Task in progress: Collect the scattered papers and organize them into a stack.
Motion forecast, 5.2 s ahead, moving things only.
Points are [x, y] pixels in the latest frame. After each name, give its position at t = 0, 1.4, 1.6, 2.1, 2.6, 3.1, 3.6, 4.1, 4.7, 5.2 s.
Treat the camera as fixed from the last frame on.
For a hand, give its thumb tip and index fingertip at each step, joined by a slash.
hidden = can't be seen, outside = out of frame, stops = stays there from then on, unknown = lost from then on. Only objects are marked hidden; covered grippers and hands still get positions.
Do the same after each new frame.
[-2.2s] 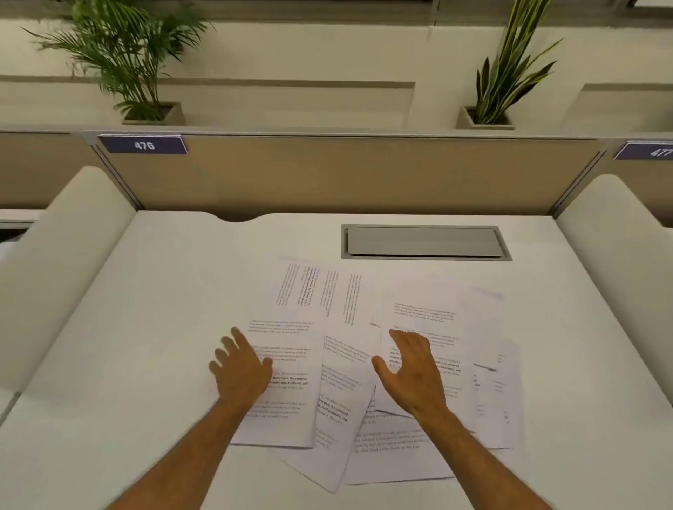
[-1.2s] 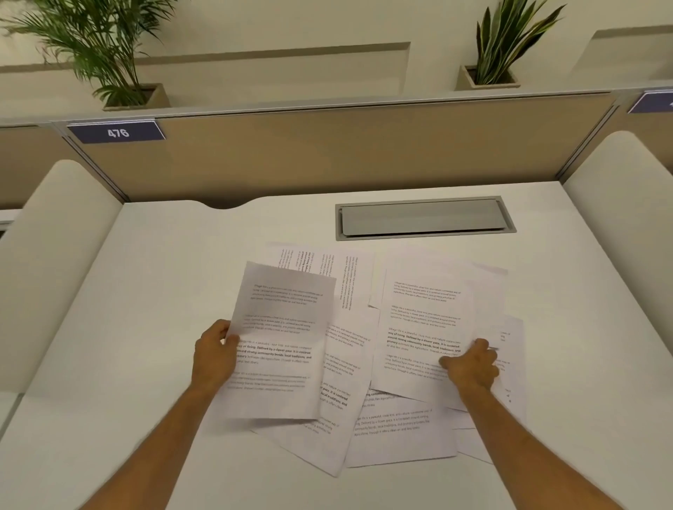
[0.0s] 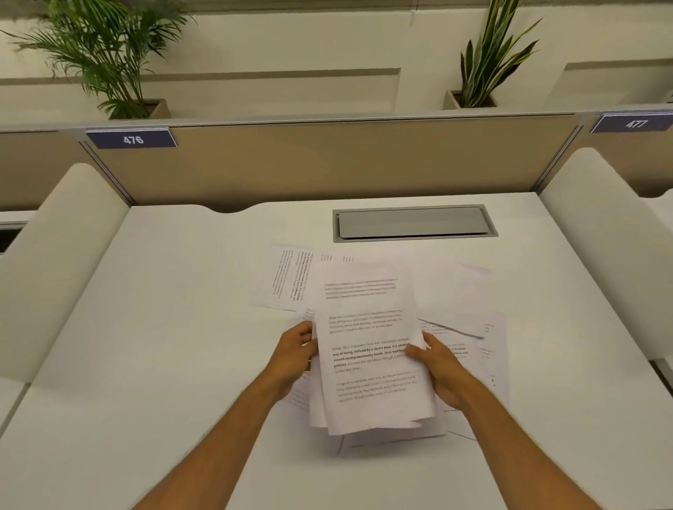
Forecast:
printed paper stack: [363, 352] [327, 347] [321, 343] [290, 340] [298, 337] [296, 333] [291, 325] [274, 325] [336, 327] [333, 286]
printed paper sheet: [389, 442] [389, 442] [389, 442] [389, 442] [390, 377] [424, 373] [408, 359] [363, 319] [340, 316] hidden
printed paper sheet: [470, 358] [470, 358] [470, 358] [470, 358] [470, 358] [461, 327] [365, 403] [352, 419] hidden hidden
left hand: [326, 337]/[331, 333] [300, 347]/[300, 332] [289, 351]/[290, 330] [261, 351]/[259, 330] [267, 348]/[267, 327] [264, 345]/[265, 325] [259, 337]/[258, 316] [262, 336]/[260, 315] [301, 331]/[300, 313] [301, 300]/[299, 282]
right hand: [402, 353]/[405, 337] [352, 353]/[357, 328] [371, 335]/[373, 332] [447, 379]/[486, 365] [406, 376]/[429, 353] [455, 370]/[482, 359] [429, 361]/[424, 351] [397, 319]/[392, 323] [373, 323]/[377, 313] [436, 286]/[441, 278]

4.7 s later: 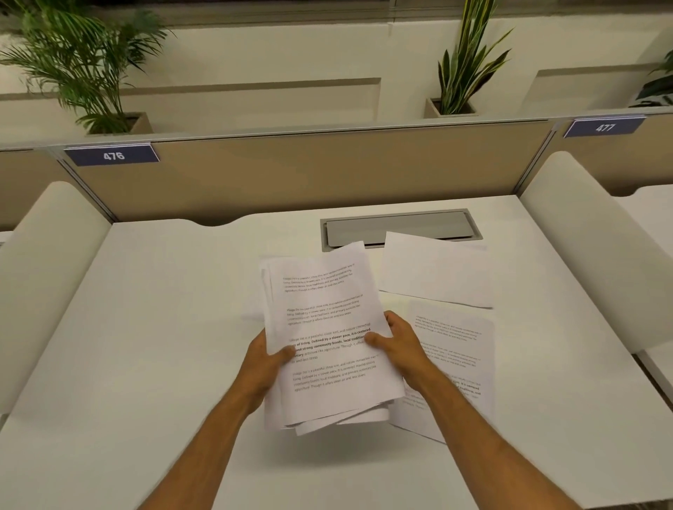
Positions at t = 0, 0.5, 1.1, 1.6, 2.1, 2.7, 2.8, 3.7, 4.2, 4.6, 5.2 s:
printed paper stack: [328, 339] [322, 300] [319, 291] [308, 290] [303, 295] [273, 323] [273, 325] [262, 307] [290, 323] [328, 324] [321, 321]
printed paper sheet with blank back: [435, 270] [435, 270] [434, 270] [426, 275] [416, 297] [391, 366] [393, 368] [401, 337] [353, 337] [335, 319] hidden
left hand: [294, 344]/[292, 326] [292, 312]/[289, 294] [293, 302]/[290, 287] [280, 303]/[276, 286] [272, 312]/[268, 296] [247, 342]/[242, 323] [247, 343]/[243, 324] [228, 321]/[223, 303] [281, 324]/[283, 309] [284, 313]/[296, 302] [288, 318]/[286, 307]
right hand: [365, 332]/[368, 322] [426, 292]/[430, 283] [377, 281]/[395, 262] [404, 270]/[404, 272] [458, 321]/[460, 315] [458, 371]/[451, 357] [459, 366]/[455, 354] [453, 284]/[441, 286] [367, 256]/[377, 254] [359, 249]/[376, 241] [435, 309]/[445, 308]

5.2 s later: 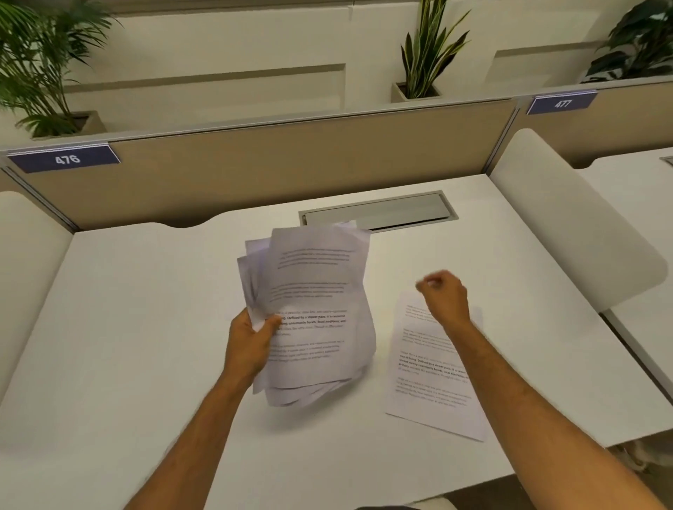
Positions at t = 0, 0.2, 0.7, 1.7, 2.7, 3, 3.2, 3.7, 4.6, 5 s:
printed paper stack: [311, 313] [305, 314] [232, 304] [174, 292] [185, 295] [242, 306] [261, 307] [261, 324] [253, 308] [327, 282]
printed paper sheet: [435, 366] [434, 363] [406, 345] [283, 281] [325, 284] [380, 309] [396, 319] [366, 332] [383, 267] [322, 271]
printed paper sheet: [324, 281] [324, 281] [324, 281] hidden [262, 293] [327, 337] [341, 348] [347, 382] [389, 326] hidden
left hand: [277, 314]/[275, 303] [269, 315]/[266, 305] [205, 315]/[198, 303] [145, 299]/[136, 290] [151, 303]/[145, 294] [212, 308]/[208, 297] [228, 308]/[224, 297] [224, 319]/[222, 310] [222, 309]/[218, 297] [272, 283]/[286, 278]
right hand: [421, 290]/[430, 288] [436, 346]/[469, 340] [435, 335]/[434, 325] [303, 282]/[308, 279] [355, 280]/[352, 275] [405, 284]/[404, 284] [429, 298]/[429, 298] [394, 345]/[404, 347] [418, 263]/[417, 253] [372, 252]/[377, 241]

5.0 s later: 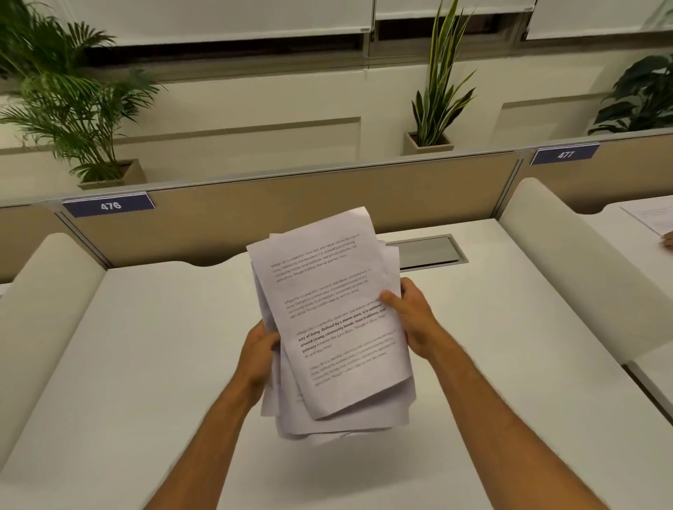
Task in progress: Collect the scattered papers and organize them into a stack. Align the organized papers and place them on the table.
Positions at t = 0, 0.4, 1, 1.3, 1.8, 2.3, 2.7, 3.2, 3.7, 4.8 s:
printed paper stack: [334, 324] [339, 333] [348, 365] [349, 367] [349, 361] [350, 357] [339, 334] [350, 372] [352, 356] [347, 351]
left hand: [283, 324]/[296, 319] [304, 345]/[302, 332] [315, 349]/[288, 311] [314, 348]/[292, 319] [319, 356]/[291, 319] [319, 339]/[314, 303] [280, 312]/[293, 304] [289, 378]/[295, 366] [323, 338]/[322, 332] [291, 351]/[308, 346]
right hand: [378, 296]/[383, 285] [377, 321]/[384, 300] [384, 341]/[406, 302] [383, 345]/[404, 308] [381, 352]/[392, 332] [380, 334]/[369, 334] [400, 317]/[435, 288] [408, 371]/[401, 356] [367, 339]/[355, 320] [393, 342]/[383, 342]

